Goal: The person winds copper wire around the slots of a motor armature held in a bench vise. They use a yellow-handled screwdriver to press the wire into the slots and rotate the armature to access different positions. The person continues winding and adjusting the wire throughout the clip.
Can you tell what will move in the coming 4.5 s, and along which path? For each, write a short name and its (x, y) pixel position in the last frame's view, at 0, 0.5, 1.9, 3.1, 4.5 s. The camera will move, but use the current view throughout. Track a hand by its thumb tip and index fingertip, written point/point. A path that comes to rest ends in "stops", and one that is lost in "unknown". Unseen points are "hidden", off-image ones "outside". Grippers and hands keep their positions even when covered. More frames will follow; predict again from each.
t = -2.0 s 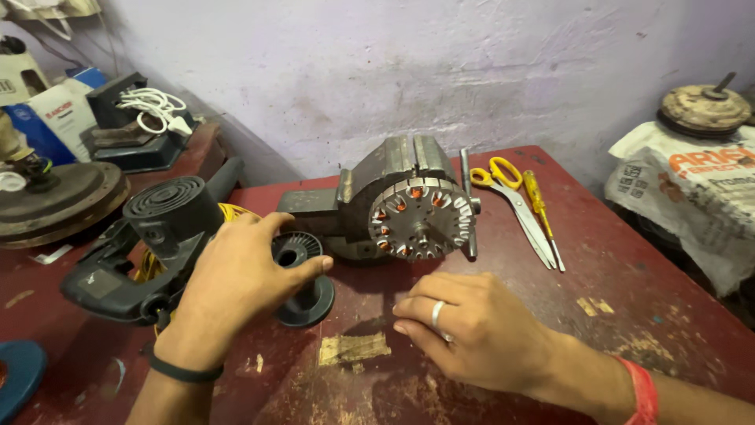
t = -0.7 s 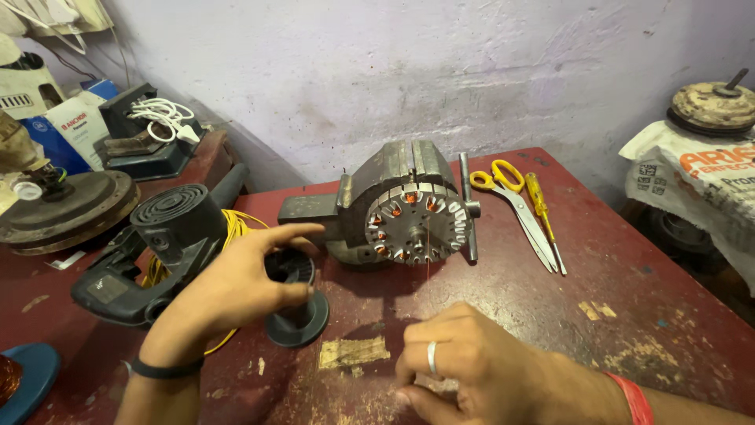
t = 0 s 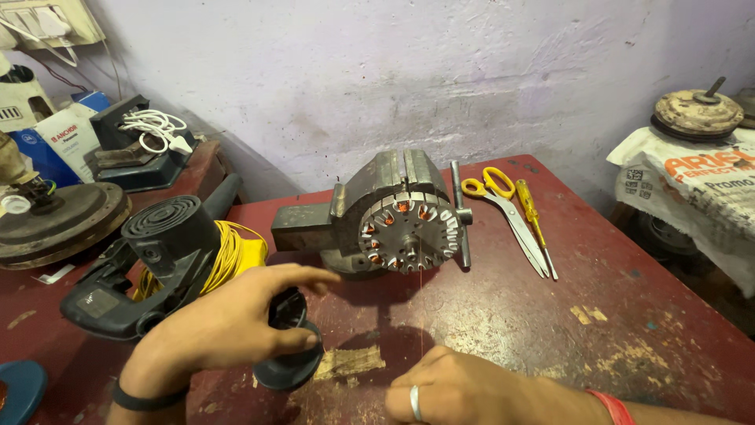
thin copper wire: (421, 309) (419, 315) (445, 221) (424, 232) (430, 237)
left hand: (315, 341)/(344, 279) (361, 288)/(342, 286) (437, 180)/(450, 176) (407, 169)/(422, 198) (408, 168)/(434, 192)
right hand: outside/(440, 410) outside (447, 259)/(454, 231) (410, 290)/(418, 241) (430, 282)/(431, 260)

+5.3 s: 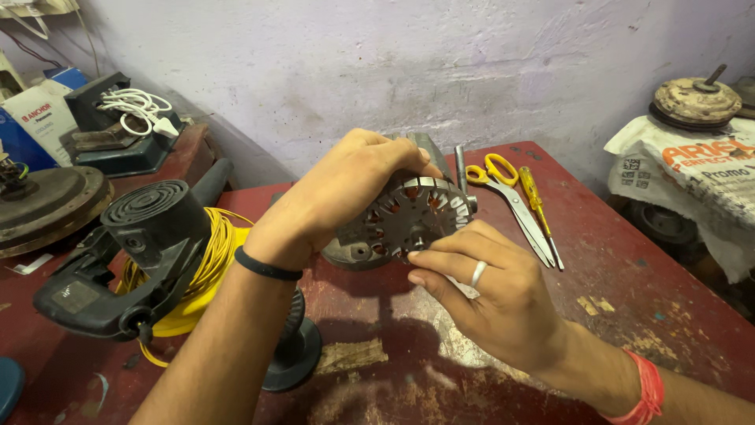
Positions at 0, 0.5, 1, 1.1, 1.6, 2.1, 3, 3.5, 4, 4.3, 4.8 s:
thin copper wire: (432, 229) (426, 260) (416, 278) (415, 279) (412, 285) (409, 282) (422, 255) (427, 225) (443, 200) (442, 204) (435, 220)
left hand: (413, 157)/(431, 183) (407, 150)/(426, 186) (432, 206)/(432, 196) (442, 228)/(428, 194) (435, 212)/(428, 187) (435, 209)/(433, 182) (416, 205)/(404, 180) (389, 176)/(425, 171) (400, 179)/(434, 178) (407, 167)/(433, 182) (413, 165)/(424, 173)
right hand: (415, 276)/(417, 257) (422, 313)/(421, 312) (412, 377)/(405, 373) (409, 387)/(404, 383) (395, 380)/(396, 365) (406, 345)/(395, 335) (418, 300)/(430, 287) (424, 244)/(426, 255) (448, 216)/(439, 227) (442, 219)/(440, 242) (434, 240)/(442, 270)

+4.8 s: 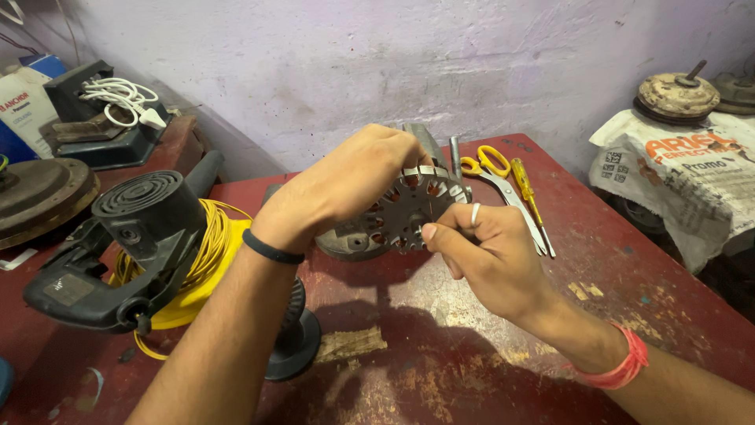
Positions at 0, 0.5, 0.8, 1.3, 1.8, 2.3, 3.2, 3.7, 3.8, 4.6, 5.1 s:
thin copper wire: (431, 210) (425, 236) (416, 256) (408, 268) (403, 297) (425, 237) (432, 186) (432, 193) (432, 196) (420, 214) (425, 216)
left hand: (408, 156)/(419, 164) (434, 192)/(430, 184) (426, 199)/(418, 190) (418, 201)/(413, 194) (409, 250)/(371, 263) (389, 298)/(379, 300) (434, 152)/(439, 170) (423, 130)/(441, 176) (424, 127)/(443, 177) (434, 121)/(444, 177) (424, 120)/(434, 179)
right hand: (430, 231)/(438, 259) (421, 262)/(436, 284) (412, 289)/(423, 307) (401, 315)/(433, 335) (391, 378)/(428, 378) (426, 248)/(426, 220) (446, 235)/(429, 204) (467, 214)/(433, 207) (467, 215)/(439, 212) (422, 320)/(386, 232) (441, 240)/(436, 218)

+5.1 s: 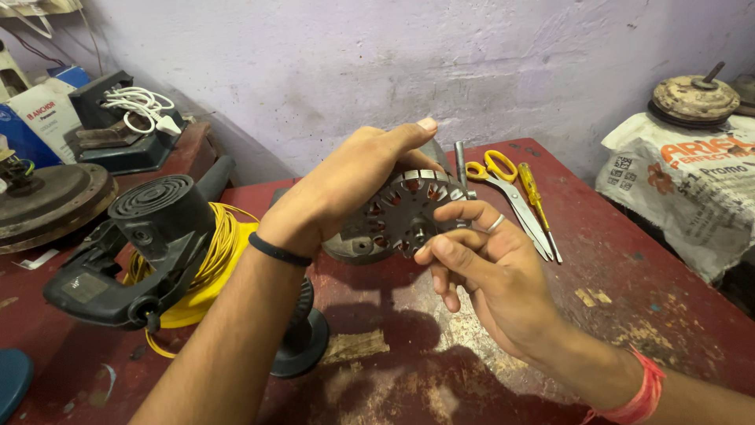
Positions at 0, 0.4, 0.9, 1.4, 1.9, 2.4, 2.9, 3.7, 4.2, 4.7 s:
thin copper wire: (429, 221) (429, 223) (426, 222) (421, 255) (417, 262) (418, 261) (419, 269) (415, 280) (413, 279) (402, 257)
left hand: (428, 125)/(439, 183) (426, 142)/(432, 185) (418, 160)/(428, 167) (423, 163)/(431, 180) (429, 212)/(429, 181) (439, 197)/(436, 177) (435, 202)/(434, 179) (433, 207)/(432, 179) (433, 202)/(428, 192) (402, 152)/(387, 157)
right hand: (446, 244)/(441, 222) (435, 248)/(426, 255) (438, 248)/(425, 260) (420, 291)/(424, 306) (412, 293)/(404, 309) (416, 285)/(403, 298) (417, 300)/(413, 313) (415, 313)/(424, 334) (411, 318)/(415, 333) (393, 330)/(394, 347)

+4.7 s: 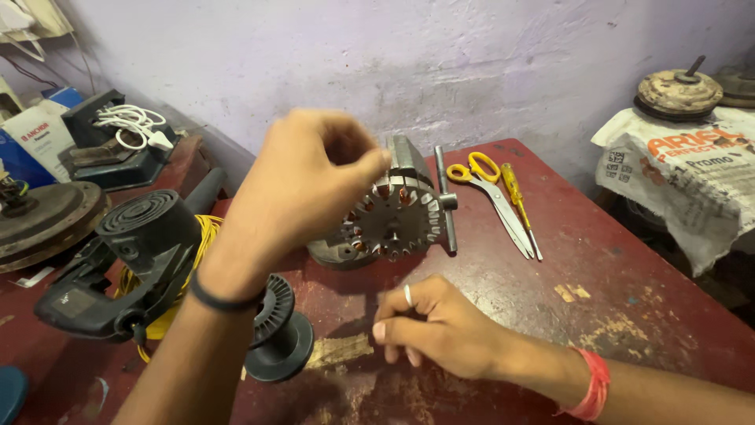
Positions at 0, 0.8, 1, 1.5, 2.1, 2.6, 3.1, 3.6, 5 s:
yellow-handled screwdriver: (520, 207) (520, 207) (518, 206) (552, 94) (391, 84) (374, 109) (371, 131) (376, 134) (377, 140)
thin copper wire: (386, 260) (413, 243) (413, 250) (422, 255) stops
left hand: (379, 158)/(367, 164) (399, 287)/(409, 270) (403, 290)/(414, 279) (414, 294)/(425, 289) (413, 310)/(422, 308) (415, 311)/(427, 308) (415, 311)/(425, 309) (416, 311)/(425, 306) (415, 312)/(429, 303)
right hand: (381, 332)/(383, 349) (504, 190)/(526, 185) (512, 206)/(534, 201) (564, 93)/(560, 104) (441, 14)/(433, 27) (402, 70)/(407, 84) (394, 132)/(384, 116) (391, 130)/(387, 124) (389, 135)/(391, 131)

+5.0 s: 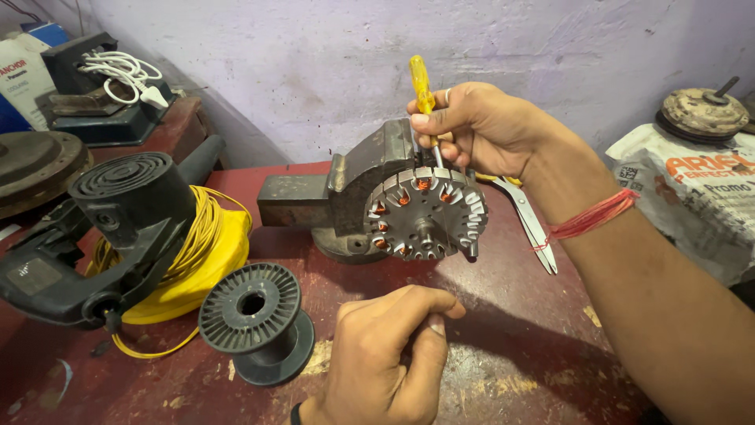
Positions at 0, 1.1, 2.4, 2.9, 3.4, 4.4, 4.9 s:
yellow-handled screwdriver: (429, 122) (447, 120) (450, 126) (448, 127) (450, 124) (445, 118) (445, 111)
right hand: (417, 121)/(418, 116) (442, 109)/(435, 109) (449, 117)/(440, 121) (443, 127)/(440, 125) (444, 119)/(444, 119) (435, 108)/(438, 120) (433, 108)/(435, 109)

